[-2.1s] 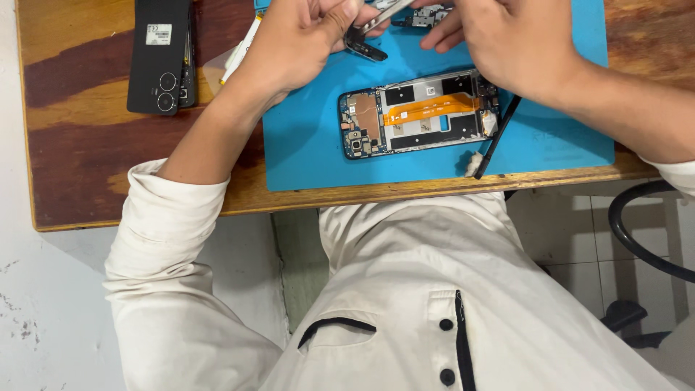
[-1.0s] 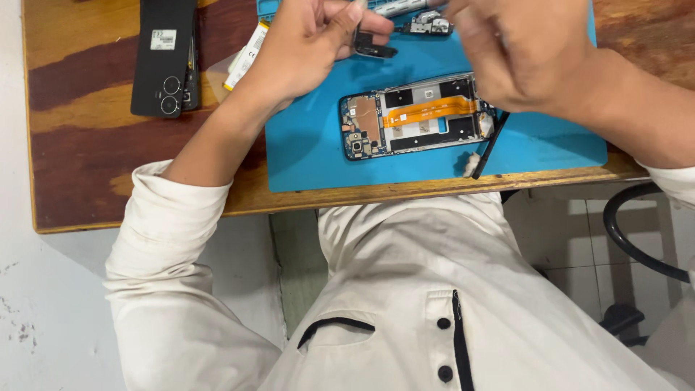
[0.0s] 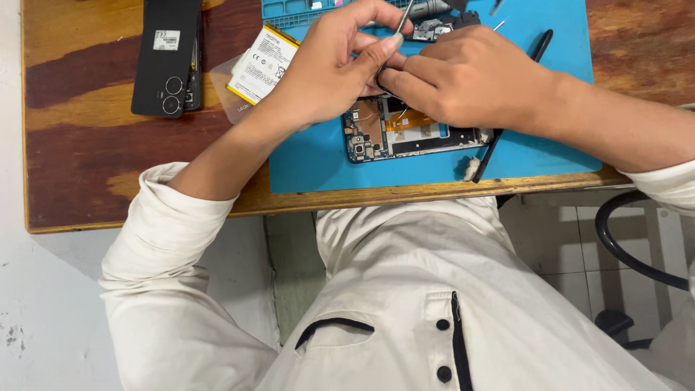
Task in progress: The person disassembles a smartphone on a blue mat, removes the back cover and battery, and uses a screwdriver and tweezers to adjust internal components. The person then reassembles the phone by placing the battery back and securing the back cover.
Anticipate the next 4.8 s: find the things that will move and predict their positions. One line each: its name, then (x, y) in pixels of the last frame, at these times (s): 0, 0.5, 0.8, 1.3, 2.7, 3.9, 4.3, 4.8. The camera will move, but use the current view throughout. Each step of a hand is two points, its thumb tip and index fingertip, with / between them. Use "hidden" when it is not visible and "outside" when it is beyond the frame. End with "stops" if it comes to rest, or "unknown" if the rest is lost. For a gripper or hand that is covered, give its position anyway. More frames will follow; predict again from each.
black phone midframe: (403, 22) (407, 23) (392, 24) (371, 15) (380, 22) (373, 5) outside outside
thin metal pry tool: (445, 71) (443, 72) (441, 79) hidden (467, 53) (421, 45) (408, 37) (420, 17)
left hand: (396, 43)/(407, 29) (396, 39)/(408, 25) (394, 23)/(397, 15) outside (376, 2)/(389, 6) (371, 13)/(378, 2) (365, 14)/outside (367, 17)/outside
right hand: (414, 87)/(392, 71) (410, 83)/(398, 62) (411, 69)/(405, 58) (414, 44)/(418, 38) (439, 46)/(454, 55) (409, 58)/(400, 44) (396, 47)/(396, 43) (401, 14)/(421, 64)

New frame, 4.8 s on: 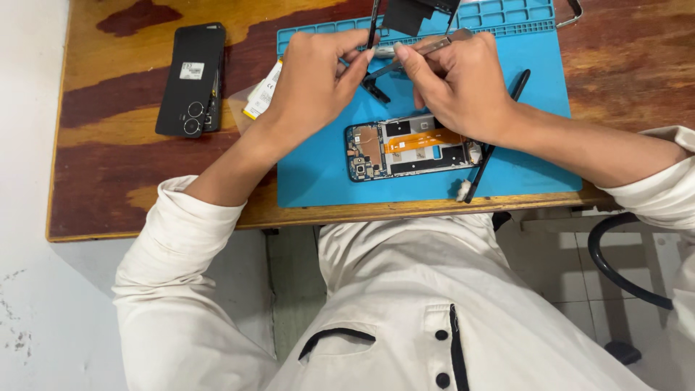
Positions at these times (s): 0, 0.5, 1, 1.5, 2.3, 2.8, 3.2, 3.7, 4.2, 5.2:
black phone midframe: (375, 24) (373, 21) (368, 21) (371, 22) (372, 28) (379, 27) (379, 28) (377, 26) (373, 26) (391, 27)
thin metal pry tool: (418, 53) (420, 48) (419, 68) (419, 67) (426, 69) (419, 80) (416, 102) (417, 93) (416, 86) (409, 126)
left hand: (371, 54)/(383, 33) (370, 54)/(376, 39) (366, 52)/(372, 38) (369, 55)/(373, 41) (370, 54)/(369, 41) (379, 50)/(379, 39) (385, 54)/(385, 42) (391, 58)/(384, 50) (391, 55)/(384, 48) (392, 64)/(393, 55)
right hand: (401, 51)/(420, 94) (405, 44)/(414, 88) (399, 71)/(402, 71) (400, 74)/(408, 78) (410, 74)/(409, 74) (420, 80)/(403, 72) (408, 108)/(394, 88) (400, 100)/(398, 84) (405, 93)/(403, 76) (412, 107)/(399, 89)

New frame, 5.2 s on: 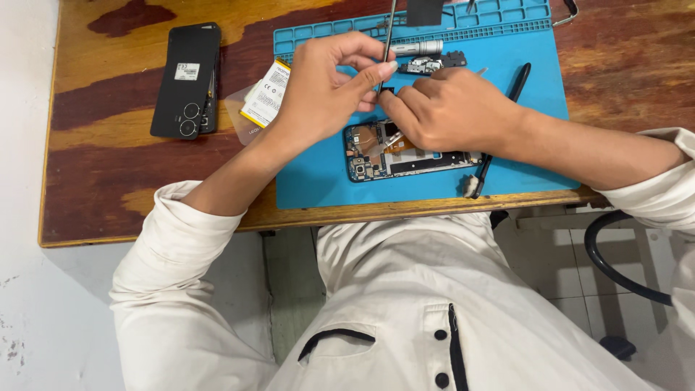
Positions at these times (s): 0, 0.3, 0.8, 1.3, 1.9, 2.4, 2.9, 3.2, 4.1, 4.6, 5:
black phone midframe: (390, 30) (386, 30) (374, 24) (376, 23) (373, 21) (377, 23) (378, 28) stops
thin metal pry tool: (407, 128) (403, 127) (404, 119) (410, 100) (414, 67) (417, 66) (416, 72) (413, 79) (410, 87) (413, 93) (413, 92)
left hand: (391, 67)/(391, 58) (387, 62)/(394, 48) (381, 44)/(387, 27) (381, 41)/(385, 17) (382, 37)/(381, 24) (390, 45)/(387, 37) (388, 49)/(391, 35) (390, 47)/(392, 31) (389, 60)/(390, 41) (392, 54)/(395, 37) (394, 56)/(396, 39)
right hand: (411, 110)/(398, 92) (410, 107)/(398, 88) (411, 94)/(400, 69) (408, 88)/(407, 70) (406, 69)/(406, 52) (401, 69)/(402, 55) (409, 77)/(409, 58) (410, 77)/(413, 57) (408, 83)/(410, 59) (414, 75)/(415, 60) (416, 67)/(421, 46)

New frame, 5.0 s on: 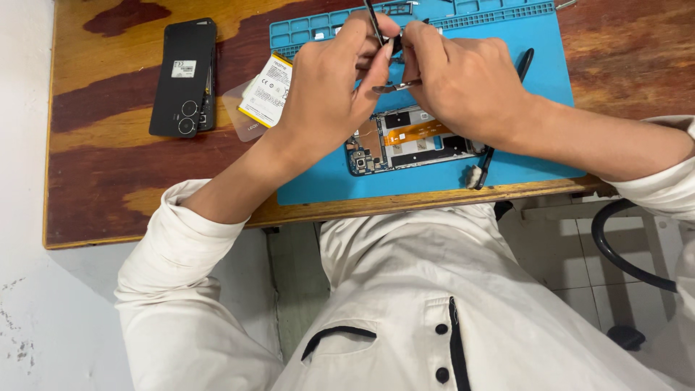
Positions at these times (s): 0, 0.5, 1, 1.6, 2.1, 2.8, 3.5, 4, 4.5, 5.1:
black phone midframe: (374, 20) (363, 20) (366, 17) (370, 21) (371, 30) (367, 37) (345, 38) (355, 32) (351, 33) (370, 42)
thin metal pry tool: (410, 84) (444, 30) (427, 81) (433, 69) (436, 64) (408, 87) (405, 87) (420, 68) (424, 56) (409, 76)
left hand: (389, 46)/(390, 29) (368, 36)/(368, 18) (369, 28)/(367, 10) (375, 32)/(371, 13) (393, 55)/(386, 37) (392, 71)/(387, 59) (384, 69)/(376, 62) (386, 61)/(387, 44) (385, 57)/(386, 48) (387, 66)/(388, 61)
right hand: (413, 57)/(417, 35) (441, 29)/(449, 26) (425, 84)/(421, 63) (430, 88)/(434, 67) (420, 55)/(420, 37) (411, 91)/(424, 68) (409, 75)/(424, 64) (416, 64)/(421, 51) (416, 55)/(417, 40) (407, 76)/(414, 59)

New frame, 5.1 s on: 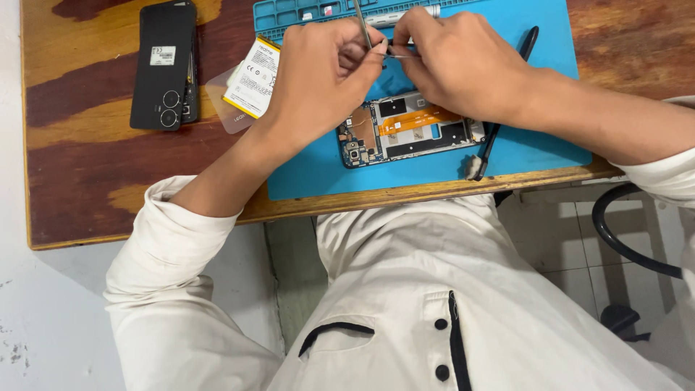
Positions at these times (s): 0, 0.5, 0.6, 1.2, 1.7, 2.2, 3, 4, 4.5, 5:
black phone midframe: (362, 20) (361, 35) (360, 35) (352, 54) (354, 41) (360, 33) (359, 33) (342, 18) (324, 9) (341, 8)
thin metal pry tool: (404, 56) (398, 72) (399, 72) (430, 44) (426, 42) (429, 40) (428, 48) (386, 64) hidden hidden
left hand: (381, 46)/(381, 41) (381, 64)/(374, 68) (380, 65)/(374, 68) (366, 74)/(361, 80) (356, 41)/(351, 40) (350, 32)/(347, 32) (354, 33)/(351, 31) (340, 16)/(335, 22) (342, 14)/(338, 23) (365, 24)/(361, 33)
right hand: (402, 57)/(409, 38) (408, 77)/(409, 58) (412, 76)/(410, 58) (418, 63)/(436, 65) (422, 60)/(419, 48) (424, 59)/(420, 44) (428, 66)/(422, 46) (396, 73)/(380, 61) unknown

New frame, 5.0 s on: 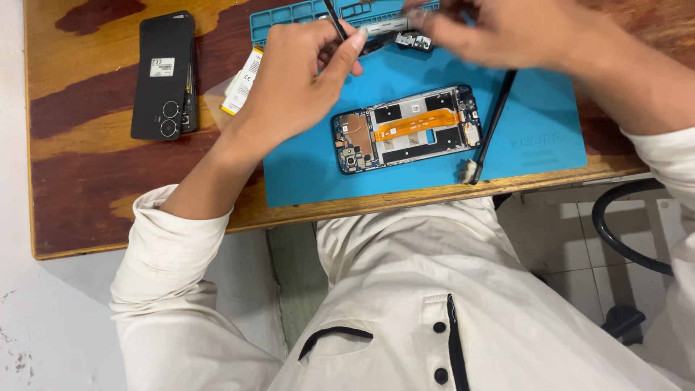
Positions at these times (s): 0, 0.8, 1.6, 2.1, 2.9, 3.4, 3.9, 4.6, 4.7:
black phone midframe: (337, 22) (355, 35) (347, 38) (318, 47) (291, 37) (302, 27) (320, 32) (335, 53) (335, 54)
thin metal pry tool: hidden (443, 68) (444, 62) (423, 59) (393, 55) (416, 54) outside (447, 2) (433, 11)
white and yellow phone battery: (243, 83) (243, 83) (231, 95) (270, 98) stops
clear plastic card: (217, 102) (217, 102) (312, 75) (314, 73) (314, 73) (314, 73) hidden hidden hidden
left hand: (361, 36)/(358, 45) (355, 33)/(393, 53) outside outside outside outside outside/(312, 8) outside/(334, 40) outside/(334, 46)

